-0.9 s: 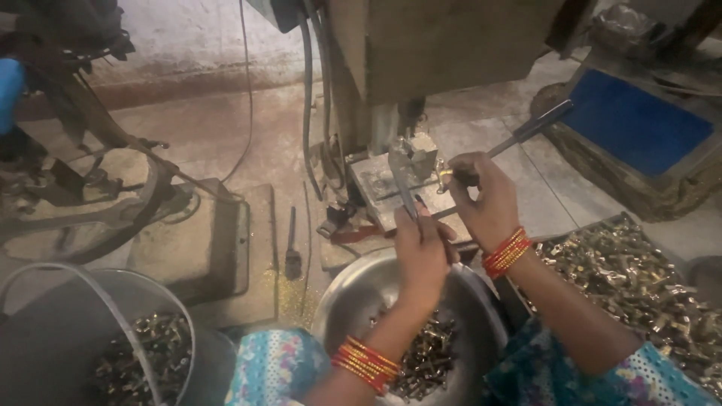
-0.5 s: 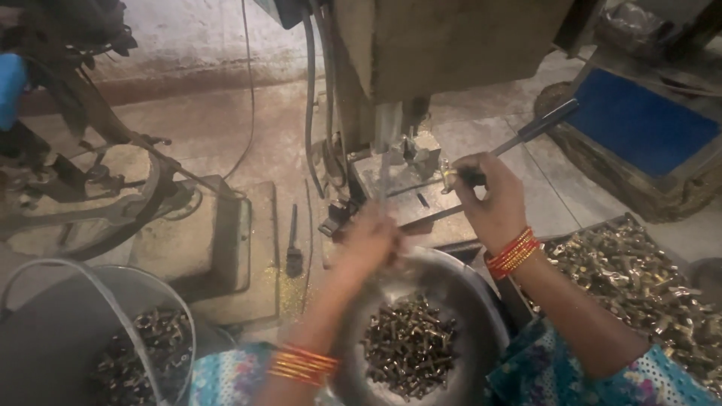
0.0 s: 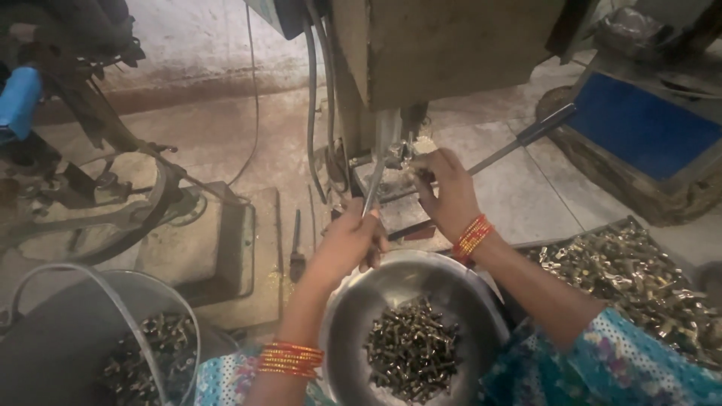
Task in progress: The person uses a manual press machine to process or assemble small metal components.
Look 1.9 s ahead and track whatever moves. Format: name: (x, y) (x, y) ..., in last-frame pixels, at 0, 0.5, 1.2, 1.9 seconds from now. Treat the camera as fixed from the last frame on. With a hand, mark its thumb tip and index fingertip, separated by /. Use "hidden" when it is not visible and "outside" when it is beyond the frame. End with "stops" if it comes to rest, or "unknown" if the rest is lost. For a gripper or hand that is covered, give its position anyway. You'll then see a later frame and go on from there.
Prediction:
small brass fitting: (411, 168) (408, 159) (411, 146) (411, 146)
flat steel clamp lever: (372, 189) (397, 190) stops
left hand: (374, 212)/(377, 217) (418, 218)/(428, 229) (417, 214)/(422, 208) (418, 206)/(421, 215)
right hand: (416, 178)/(417, 166) (418, 163)/(413, 153) (542, 120)/(549, 119) (550, 111)/(553, 99)

